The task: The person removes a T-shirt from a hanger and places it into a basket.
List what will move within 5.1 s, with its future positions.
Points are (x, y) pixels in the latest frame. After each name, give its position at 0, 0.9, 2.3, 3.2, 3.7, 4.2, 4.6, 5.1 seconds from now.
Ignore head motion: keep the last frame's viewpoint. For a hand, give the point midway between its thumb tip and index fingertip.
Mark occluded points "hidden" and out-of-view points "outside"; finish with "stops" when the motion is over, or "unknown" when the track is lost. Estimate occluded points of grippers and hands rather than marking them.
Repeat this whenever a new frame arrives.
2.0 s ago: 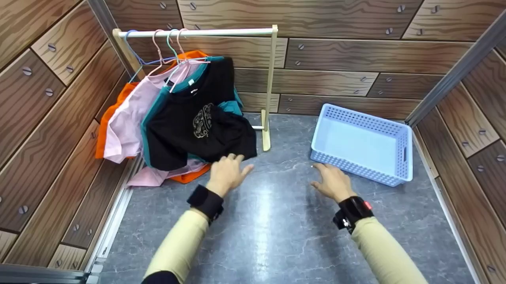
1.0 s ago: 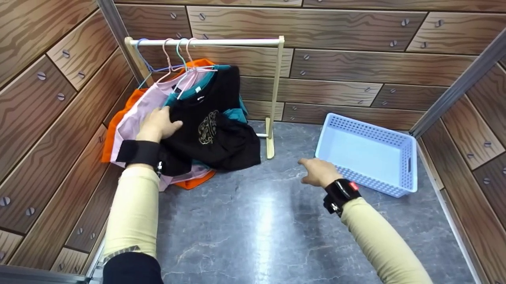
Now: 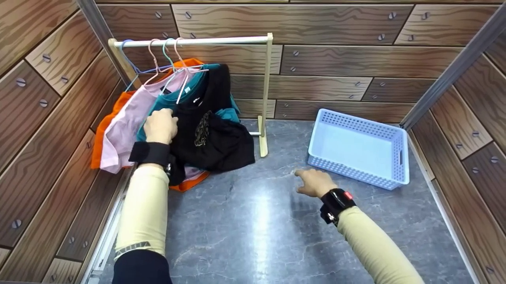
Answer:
black T-shirt: (204, 130) (202, 125) (292, 162) (285, 174) (284, 172) (282, 172) (279, 174) (277, 177)
pink hanger: (185, 70) (187, 65) (301, 109) (280, 136) (271, 134) (265, 133) (264, 134) (272, 133)
left hand: (184, 121) (169, 116) (256, 131) (280, 135) (277, 138) (265, 138) (262, 138) (273, 136)
right hand: (302, 185) (304, 196) (375, 162) (336, 153) (338, 156) (351, 159) (347, 158) (329, 159)

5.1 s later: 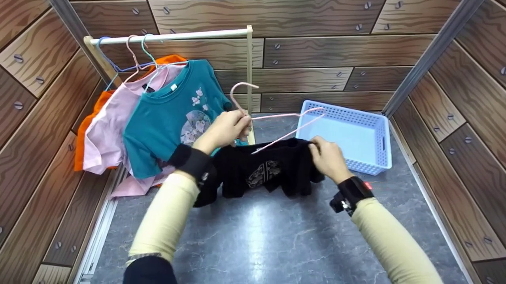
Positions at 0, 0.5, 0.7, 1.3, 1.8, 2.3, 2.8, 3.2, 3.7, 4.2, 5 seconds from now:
black T-shirt: (265, 169) (250, 180) (245, 185) (242, 196) (243, 193) (251, 192) (251, 192) (251, 192) (251, 192) (249, 192) (262, 203)
pink hanger: (257, 125) (268, 125) (269, 123) (269, 122) (254, 122) (215, 123) (232, 81) (237, 78) stops
left hand: (258, 127) (273, 124) (274, 122) (273, 121) (256, 122) (226, 126) (239, 73) (246, 69) (238, 92) (229, 136) (237, 167)
right hand: (314, 148) (278, 168) (266, 177) (253, 183) (264, 189) (296, 189) (302, 189) (300, 192) (291, 190) (276, 205) (281, 192)

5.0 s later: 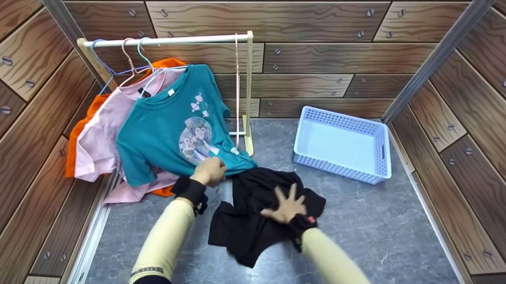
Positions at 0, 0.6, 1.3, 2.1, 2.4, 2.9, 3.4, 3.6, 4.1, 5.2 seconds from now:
black T-shirt: (259, 211) (270, 213) (307, 204) (321, 200) (325, 192) (333, 153) (332, 130) (321, 146) (311, 173) (307, 162)
light blue plastic basket: (342, 144) (342, 144) (342, 144) (342, 144) (342, 144) (342, 144) (342, 144) (342, 143) (336, 163) (337, 166)
left hand: (234, 174) (236, 177) (229, 176) (230, 179) (234, 179) (229, 182) (225, 185) (223, 186) (226, 185) (201, 147)
right hand: (279, 200) (295, 207) (316, 191) (342, 192) (340, 179) (348, 143) (349, 129) (335, 145) (321, 165) (310, 162)

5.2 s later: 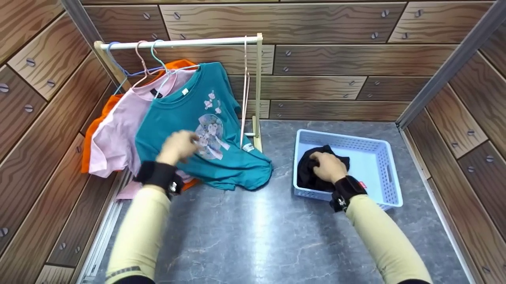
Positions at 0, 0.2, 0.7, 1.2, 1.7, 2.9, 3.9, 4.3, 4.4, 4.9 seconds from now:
teal T-shirt: (196, 125) (196, 125) (198, 128) (202, 130) (199, 127) (219, 181) (250, 190) (247, 186) (245, 186) (245, 191)
teal hanger: (167, 71) (167, 71) (167, 71) (175, 70) (172, 64) (226, 155) (254, 159) (238, 158) (235, 158) (247, 153)
left hand: (210, 147) (189, 130) (165, 121) (172, 114) (156, 111) (195, 165) (255, 167) (235, 165) (233, 165) (246, 161)
right hand: (319, 165) (311, 171) (304, 180) (305, 181) (306, 177) (277, 176) (301, 173) (313, 173) (313, 173) (298, 172)

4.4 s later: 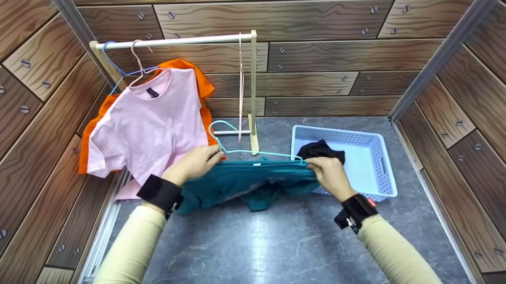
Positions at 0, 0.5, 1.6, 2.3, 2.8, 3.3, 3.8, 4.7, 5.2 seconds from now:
teal T-shirt: (244, 181) (243, 187) (242, 204) (242, 204) (242, 204) (242, 204) (242, 204) (249, 207) (249, 213)
teal hanger: (233, 153) (244, 148) (264, 158) (208, 132) (217, 87) (226, 81) stops
left hand: (231, 161) (244, 156) (265, 160) (218, 139) (229, 86) (236, 75) (228, 100) (230, 164) (234, 169)
right hand: (310, 166) (294, 166) (266, 198) (286, 199) (289, 201) (291, 204) (275, 202) (261, 207) (273, 215)

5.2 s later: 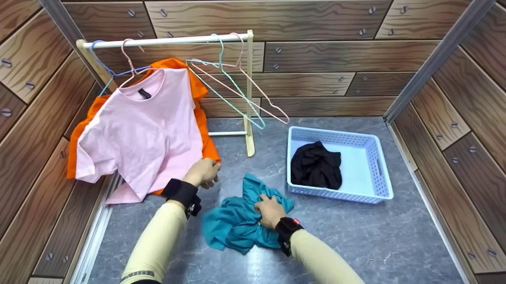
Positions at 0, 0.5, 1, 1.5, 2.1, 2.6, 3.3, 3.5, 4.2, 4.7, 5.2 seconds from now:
teal T-shirt: (245, 217) (265, 208) (321, 161) (350, 151) (340, 163) (348, 160) (345, 167) stops
light pink T-shirt: (145, 133) (145, 133) (145, 133) (145, 133) (145, 133) (145, 133) (153, 133) (155, 133) (159, 131) (154, 129) (161, 150)
pink hanger: (134, 75) (134, 75) (134, 75) (134, 75) (134, 75) (134, 75) (134, 75) (134, 74) (138, 70) (131, 68) (156, 103)
left hand: (229, 172) (227, 174) (229, 169) (226, 171) (224, 174) (210, 152) (138, 109) (128, 112) (131, 106) (121, 107) (136, 131)
right hand: (269, 218) (281, 191) (341, 147) (364, 146) (352, 165) (328, 170) (287, 190) (287, 196) (288, 201) (286, 204) (286, 195)

